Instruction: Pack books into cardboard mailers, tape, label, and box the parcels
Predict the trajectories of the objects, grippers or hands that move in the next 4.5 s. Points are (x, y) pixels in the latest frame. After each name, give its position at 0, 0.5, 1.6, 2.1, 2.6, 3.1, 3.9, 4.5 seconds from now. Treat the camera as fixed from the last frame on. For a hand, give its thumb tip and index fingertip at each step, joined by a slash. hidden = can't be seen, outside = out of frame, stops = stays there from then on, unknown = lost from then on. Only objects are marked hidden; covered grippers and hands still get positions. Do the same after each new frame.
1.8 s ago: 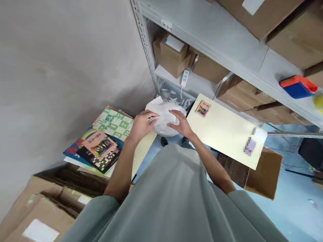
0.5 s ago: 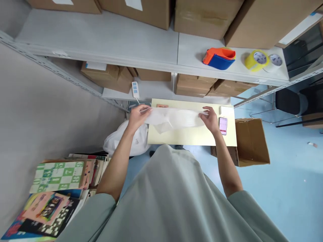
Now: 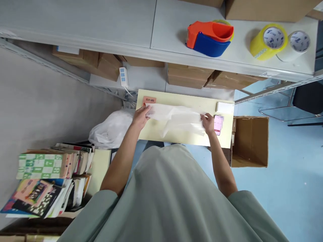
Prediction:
left hand: (152, 105)/(151, 107) (161, 115)/(160, 111) (157, 124)/(161, 121) (163, 123)/(164, 115) (162, 121)/(164, 121) (175, 121)/(174, 112) (168, 120)/(158, 107) (144, 109)/(142, 110)
right hand: (200, 113)/(203, 117) (199, 115)/(199, 118) (199, 123)/(198, 126) (200, 119)/(200, 121) (202, 119)/(202, 120) (180, 120)/(182, 112) (185, 121)/(191, 114) (150, 117)/(151, 111)

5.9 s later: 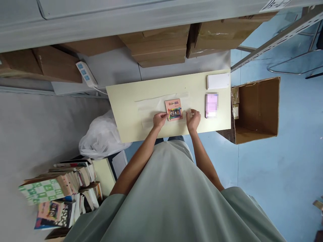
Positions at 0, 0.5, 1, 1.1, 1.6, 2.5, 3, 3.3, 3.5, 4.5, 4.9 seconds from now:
white foam wrapping sheet: (161, 110) (161, 110) (159, 110) (159, 111) (158, 110) (155, 110) (150, 112) (150, 112) (151, 112) (149, 107) (141, 107)
small pink book: (174, 110) (174, 110) (172, 108) (172, 108) (173, 109) (171, 108) (165, 112) (159, 113) (158, 113) (154, 109) (145, 109)
left hand: (169, 114)/(169, 114) (169, 114)/(169, 115) (170, 113)/(168, 114) (173, 114)/(168, 114) (174, 117)/(173, 114) (176, 117)/(175, 116) (166, 121)/(165, 119) (158, 121)/(161, 123) (156, 121)/(159, 126) (164, 122)/(156, 114) (151, 122)/(147, 115)
right hand: (188, 111)/(190, 110) (185, 112)/(185, 113) (176, 113)/(174, 115) (177, 112)/(174, 115) (177, 99)/(179, 100) (180, 104)/(171, 101) (168, 105)/(164, 103) (159, 105)/(157, 102) (156, 104)/(155, 101) (162, 108)/(163, 108) (147, 111)/(149, 111)

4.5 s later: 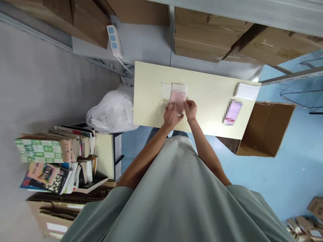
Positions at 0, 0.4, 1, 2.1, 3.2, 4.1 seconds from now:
white foam wrapping sheet: (175, 96) (169, 94) (162, 95) (147, 93) stops
small pink book: (178, 100) (171, 97) (162, 97) (147, 93) stops
small brown cardboard mailer box: hidden hidden hidden (65, 213) (65, 213) (88, 200)
left hand: (182, 115)/(177, 104) (171, 111)/(169, 103) (154, 104)/(155, 97) (134, 111)/(136, 104) (118, 203)/(115, 197) (95, 232)/(82, 231)
right hand: (185, 101)/(185, 101) (173, 99)/(174, 100) (166, 103)/(167, 100) (161, 109)/(160, 103) (141, 182)/(140, 176) (99, 219)/(101, 212)

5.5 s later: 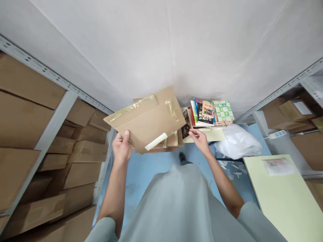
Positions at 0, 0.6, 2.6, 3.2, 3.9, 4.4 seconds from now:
small brown cardboard mailer box: (146, 120) (210, 167) (319, 212) (319, 218) outside outside
left hand: (128, 130)/(129, 129) (196, 162)/(192, 154) (314, 187)/(298, 184) (314, 203)/(300, 191) (306, 202)/(313, 181) (321, 204)/(313, 194)
right hand: (189, 132)/(188, 131) (236, 179)/(237, 172) outside outside outside outside

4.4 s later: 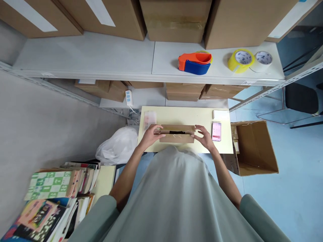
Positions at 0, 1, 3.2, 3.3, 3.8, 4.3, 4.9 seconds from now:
orange and blue tape dispenser: (195, 63) (195, 63) (193, 63) (192, 69) (193, 114) (191, 129) (188, 145)
left hand: (165, 134)/(162, 129) (167, 132)/(166, 130) (166, 93)/(169, 86) (164, 100)/(165, 95) (161, 129)/(163, 123) (165, 137)/(168, 133) (168, 142)/(170, 143)
right hand: (192, 135)/(193, 130) (194, 131)/(195, 131) (190, 71)/(196, 60) (189, 78)/(197, 65) (190, 126)/(194, 113) (190, 142)/(190, 129) (185, 153)/(195, 142)

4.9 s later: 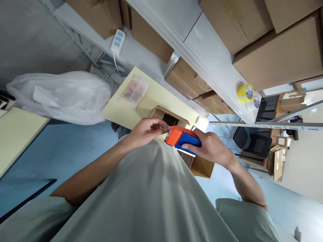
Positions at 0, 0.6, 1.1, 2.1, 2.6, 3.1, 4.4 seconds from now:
small brown cardboard mailer box: (169, 118) (169, 118) (160, 117) (165, 122) (174, 120) (173, 124) (168, 124)
orange and blue tape dispenser: (183, 139) (181, 121) (171, 119) (172, 127) (171, 127) (185, 133) (173, 127)
left hand: (170, 128)/(167, 129) (149, 112)/(147, 115) (152, 114)/(152, 116) (157, 129)/(160, 115) (163, 124)/(167, 119) (162, 129)/(165, 120) (155, 113)/(154, 114)
right hand: (182, 146)/(191, 140) (174, 120)/(191, 126) (163, 115)/(180, 123) (165, 125)/(179, 130) (164, 127)/(180, 128) (181, 131)/(191, 135) (169, 125)/(176, 128)

